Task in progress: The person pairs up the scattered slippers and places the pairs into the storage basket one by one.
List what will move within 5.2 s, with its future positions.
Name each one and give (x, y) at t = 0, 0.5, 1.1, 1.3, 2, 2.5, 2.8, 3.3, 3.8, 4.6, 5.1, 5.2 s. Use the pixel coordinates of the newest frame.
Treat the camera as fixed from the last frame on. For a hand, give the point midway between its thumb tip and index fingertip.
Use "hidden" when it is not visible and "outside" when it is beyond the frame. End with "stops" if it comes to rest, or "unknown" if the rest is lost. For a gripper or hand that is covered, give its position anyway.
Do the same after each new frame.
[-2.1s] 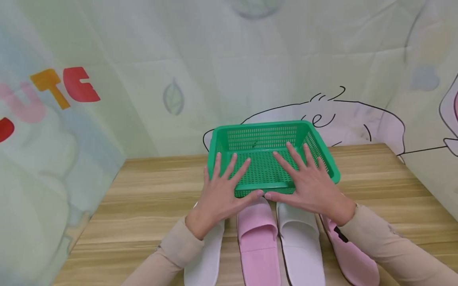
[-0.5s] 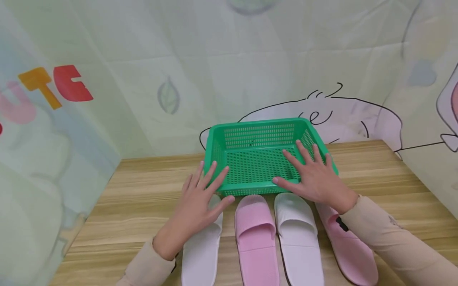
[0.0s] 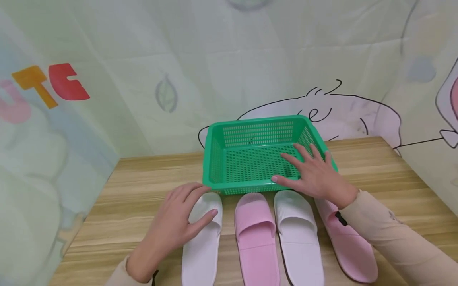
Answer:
left hand: (205, 199) (207, 215) (211, 217) stops
right hand: (270, 165) (270, 165) (271, 166) (271, 166) (267, 170) (268, 201) (278, 214) (279, 216) (276, 216) stops

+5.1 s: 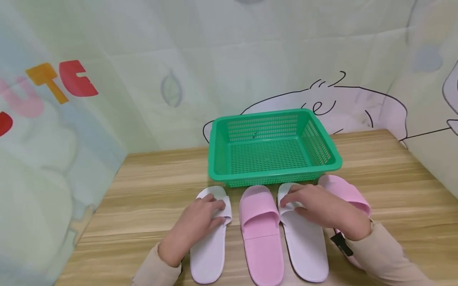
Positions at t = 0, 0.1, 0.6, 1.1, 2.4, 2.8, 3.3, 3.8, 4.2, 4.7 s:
white slipper: (210, 238) (210, 238) (210, 238) (210, 238) (211, 234) (214, 235) (211, 230) (220, 226) (226, 215) (226, 204)
left hand: (216, 212) (217, 212) (215, 207) (204, 204) (200, 208) (201, 216) (193, 216) (200, 218) (205, 210) (204, 201)
right hand: (277, 208) (278, 209) (278, 208) (277, 207) (279, 208) (279, 208) (279, 207) (280, 207) (290, 202) (295, 197)

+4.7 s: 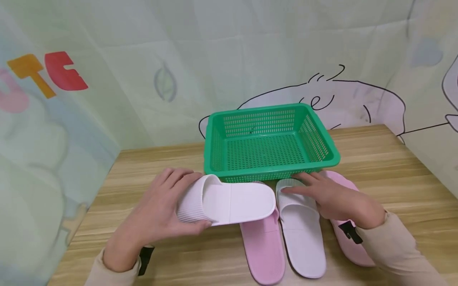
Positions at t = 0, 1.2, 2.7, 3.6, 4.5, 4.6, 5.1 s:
white slipper: (222, 202) (221, 199) (217, 191) (218, 193) stops
white slipper: (301, 228) (298, 228) (300, 216) (292, 176) (287, 180) (287, 180) (283, 181)
left hand: (200, 200) (199, 197) (195, 190) (201, 192) (210, 193) (213, 192) (217, 192)
right hand: (292, 194) (290, 201) (300, 202) (301, 170) (294, 174) (293, 174) (289, 174)

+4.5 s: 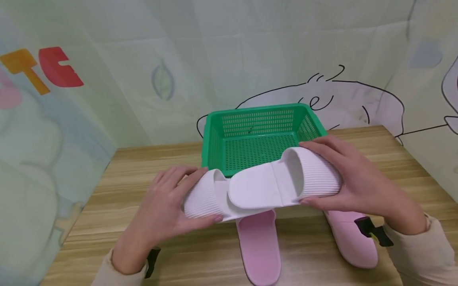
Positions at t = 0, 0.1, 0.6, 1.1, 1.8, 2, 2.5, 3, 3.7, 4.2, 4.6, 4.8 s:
white slipper: (218, 195) (218, 195) (216, 194) (223, 194) (228, 191) (228, 191) (237, 186) (242, 185) (245, 185) (246, 186) (250, 188) (251, 188)
white slipper: (285, 181) (285, 181) (281, 182) (279, 182) (278, 182) (276, 183) (275, 180) (274, 180) (274, 179) (274, 180) stops
left hand: (207, 193) (210, 193) (214, 192) (220, 192) (227, 190) (229, 189) (236, 186) (241, 185) (243, 185) (245, 187) (248, 187) (249, 188)
right hand: (292, 175) (291, 174) (287, 175) (284, 175) (282, 177) (281, 177) (278, 178) (276, 177) (271, 177) (270, 178) (268, 180) (267, 183)

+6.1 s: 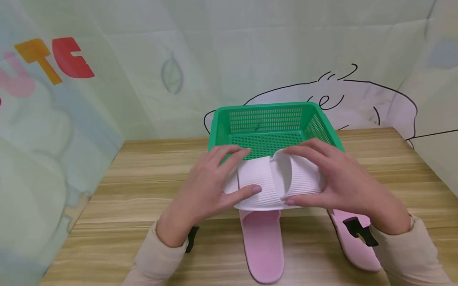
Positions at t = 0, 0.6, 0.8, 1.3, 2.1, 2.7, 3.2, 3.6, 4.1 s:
white slipper: (258, 184) (267, 177) (268, 176) (267, 178) (269, 176) (268, 174) (271, 171) (270, 170) (275, 153)
white slipper: (285, 177) (293, 171) (293, 171) (292, 172) (295, 170) (293, 169) (298, 167) (296, 166) (301, 149)
left hand: (245, 170) (215, 152) (213, 154) (215, 168) (217, 182) stops
right hand: (277, 179) (287, 172) (288, 172) (286, 173) (287, 171) (284, 170) (290, 168) (292, 169) (297, 152)

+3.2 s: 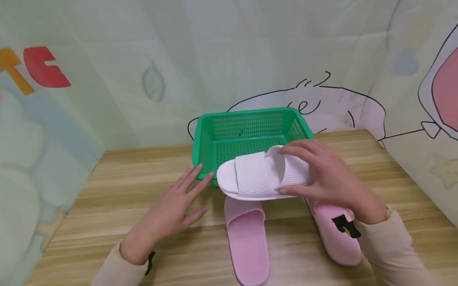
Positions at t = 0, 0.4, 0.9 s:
white slipper: (253, 176) (252, 175) (256, 159)
white slipper: (278, 171) (277, 171) (280, 154)
right hand: (271, 172) (273, 173) (277, 156)

